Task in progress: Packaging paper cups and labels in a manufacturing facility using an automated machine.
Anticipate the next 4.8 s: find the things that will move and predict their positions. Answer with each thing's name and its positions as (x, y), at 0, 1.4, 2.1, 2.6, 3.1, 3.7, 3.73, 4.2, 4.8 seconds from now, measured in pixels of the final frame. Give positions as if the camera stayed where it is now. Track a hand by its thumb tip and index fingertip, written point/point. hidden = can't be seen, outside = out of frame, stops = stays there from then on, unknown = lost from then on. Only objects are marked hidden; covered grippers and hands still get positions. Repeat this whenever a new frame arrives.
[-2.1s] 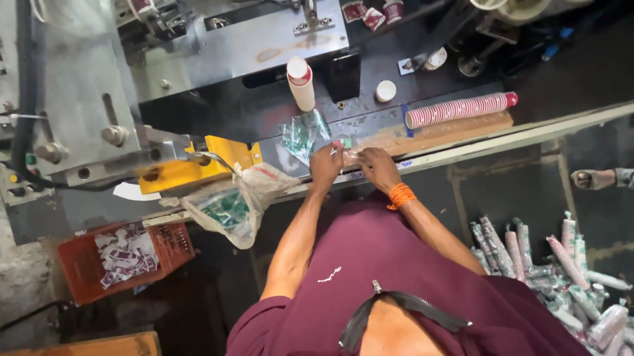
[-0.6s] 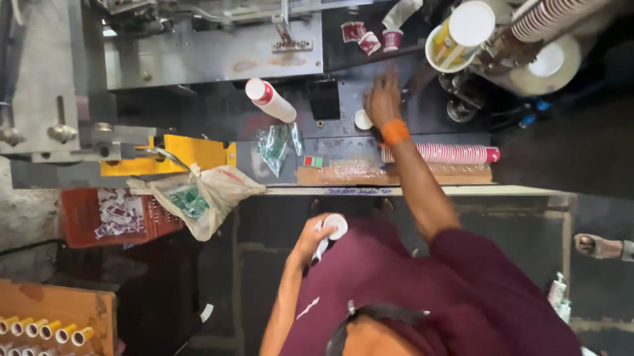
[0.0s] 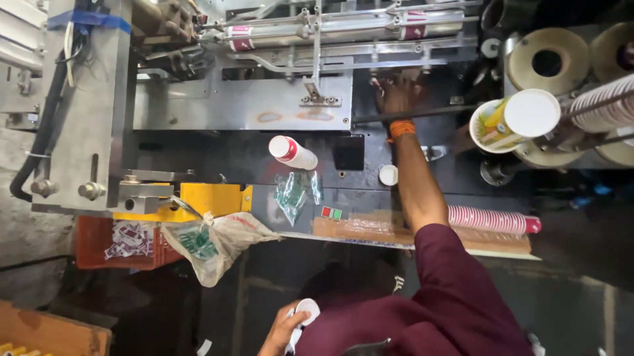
crumpled maroon paper cups: (388, 87) (275, 287) (145, 322) (104, 270) (97, 226) (102, 230) (109, 229) (132, 229) (126, 218)
reject paper cup with white scraps: (305, 314) (260, 326) outside (56, 296) (51, 243) (66, 243) (65, 243) (105, 232) (99, 221)
curved white paper blank: (96, 202) (96, 202) (96, 202) (96, 202) (96, 202) (96, 202) (96, 202) (96, 202) (146, 187)
left hand: (306, 313)/(313, 309) (247, 309)/(256, 296) (121, 334)/(125, 321) (86, 280)/(98, 268) (69, 229)/(83, 219) (77, 227)/(89, 226) (76, 227)/(88, 227) (103, 221)/(111, 216) (107, 216)/(104, 217)
right hand: (373, 91)/(380, 83) (263, 308)/(254, 297) (89, 342)/(85, 335) (53, 274)/(45, 262) (47, 221)/(49, 208) (64, 236)/(73, 229) (64, 236)/(71, 228) (102, 224)/(117, 215) (173, 211)/(175, 184)

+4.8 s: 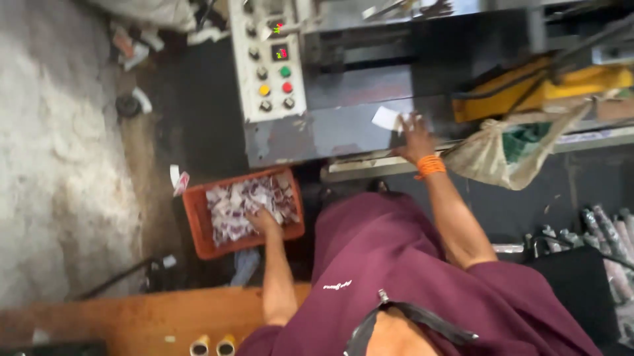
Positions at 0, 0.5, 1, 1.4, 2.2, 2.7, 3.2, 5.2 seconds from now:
curved white paper blank: (388, 119) (336, 189) (262, 211) hidden hidden hidden hidden hidden
left hand: (261, 202)/(249, 207) (342, 190)/(337, 170) (268, 205)/(267, 212) (250, 214)/(233, 217) (317, 229)/(313, 228) (306, 217)/(302, 218) (366, 192)/(360, 193) outside
right hand: (394, 150)/(399, 114) (341, 188)/(332, 181) (369, 180)/(370, 173) (414, 208)/(417, 205) (414, 210)/(418, 207) (426, 219)/(429, 219) (463, 242)/(462, 243) outside

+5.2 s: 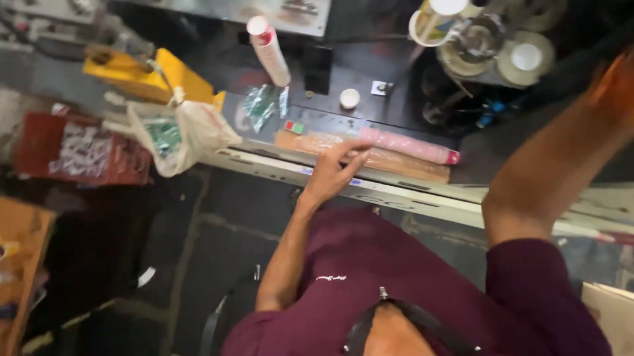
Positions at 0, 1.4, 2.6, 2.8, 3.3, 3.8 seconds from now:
tall red paper cup stack: (409, 146) (374, 116) (345, 74) (326, 33) (315, 20) (314, 19)
short red paper cup stack: hidden hidden (286, 98) (286, 98) (286, 98) (273, 86)
single white paper cup: (349, 99) (349, 99) hidden hidden (312, 71) (294, 92)
left hand: (366, 157)/(367, 142) (329, 117)/(338, 96) (324, 76)/(319, 48) (336, 65)/(326, 53) (318, 84)/(309, 59) (304, 97)/(305, 89)
right hand: (534, 37)/outside (388, 131)/(388, 109) (342, 82)/(355, 54) (307, 20)/outside (313, 19)/outside (294, 102)/(292, 78)

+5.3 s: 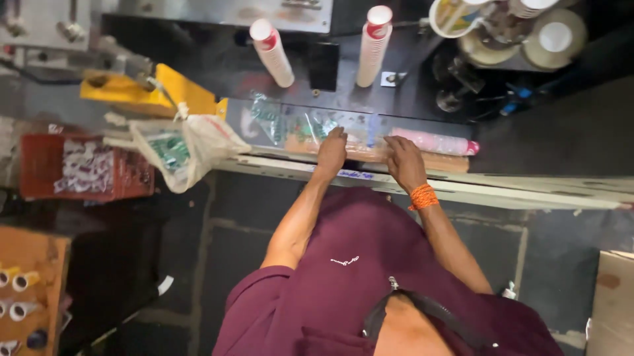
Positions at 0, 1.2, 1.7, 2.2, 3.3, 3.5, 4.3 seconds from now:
tall red paper cup stack: (272, 53) (272, 53) (272, 53) (272, 53) (272, 53) (261, 45) (282, 135)
clear green-printed plastic sleeve: (302, 125) (336, 150) (316, 162) (311, 167) (268, 29) (271, 47) (290, 131)
left hand: (344, 143)/(341, 131) (331, 173)/(331, 173) (282, 148)/(282, 139) (298, 160)/(295, 141) (243, 8)/(242, 12) (258, 54)/(255, 51) (275, 129)/(283, 121)
right hand: (390, 156)/(389, 136) (349, 134)/(352, 116) (359, 177)/(355, 191) (301, 140)/(296, 128) (261, 13)/(261, 10) (272, 58)/(275, 44) (271, 127)/(275, 92)

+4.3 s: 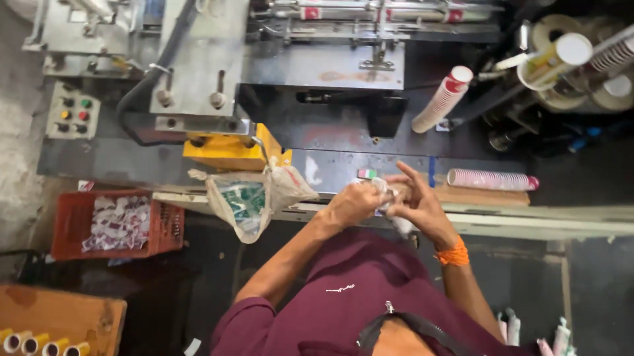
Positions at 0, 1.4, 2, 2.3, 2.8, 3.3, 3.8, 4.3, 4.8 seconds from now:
tall red paper cup stack: (394, 211) (455, 212) (447, 244) (429, 259) hidden hidden hidden hidden hidden
clear green-printed plastic sleeve: (386, 201) (454, 209) (447, 235) (425, 251) hidden hidden hidden hidden hidden
clear green-printed plastic sleeve: hidden hidden hidden hidden hidden (270, 190) (269, 192) (295, 201) (392, 179)
left hand: (386, 206)/(393, 197) (433, 206)/(432, 204) (445, 211)/(450, 198) (411, 206)/(405, 200) (265, 203)/(264, 204) (269, 199)/(269, 201) (287, 195)/(277, 194) (270, 187)/(268, 185) (394, 181)/(391, 165)
right hand: (388, 206)/(392, 173) (452, 220)/(448, 210) (453, 200)/(463, 193) (424, 231)/(423, 217) (498, 300)/(499, 295) (291, 206)/(292, 192) (279, 192)/(284, 190) (328, 197)/(320, 184) (413, 225)/(407, 213)

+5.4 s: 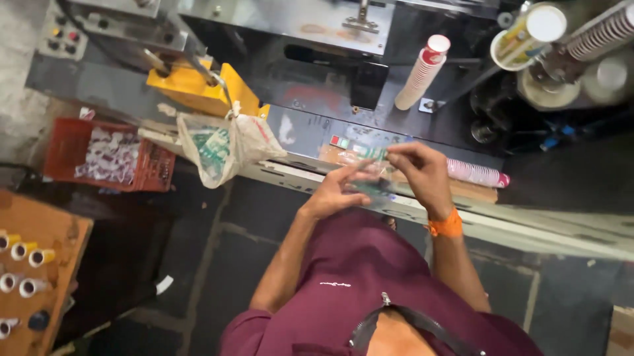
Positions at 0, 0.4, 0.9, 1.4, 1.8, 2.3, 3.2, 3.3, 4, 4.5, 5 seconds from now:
tall red paper cup stack: (422, 73) (422, 73) (422, 73) (422, 73) (411, 121) (432, 208) (425, 198) (416, 203) (413, 223) (390, 202) (418, 217)
clear green-printed plastic sleeve: (365, 165) (402, 180) (435, 140) (429, 97) (413, 121) (431, 205) (426, 196) (417, 201) (414, 217) (390, 200) (417, 213)
left hand: (370, 195)/(372, 159) (400, 163)/(405, 170) (423, 100)/(429, 104) (425, 70)/(419, 72) (395, 121)/(389, 123) (402, 139)/(402, 140) (393, 216)/(410, 182) (392, 226)/(409, 195) (405, 223)/(414, 215) (390, 194)/(391, 198) (416, 195)/(423, 184)
right hand: (393, 157)/(389, 147) (418, 169)/(419, 183) (487, 104)/(463, 111) (456, 78)/(454, 80) (417, 111)/(415, 109) (426, 124)/(425, 125) (402, 199)/(405, 191) (408, 204)/(413, 190) (423, 198)/(425, 190) (398, 208)/(398, 200) (427, 194)/(434, 180)

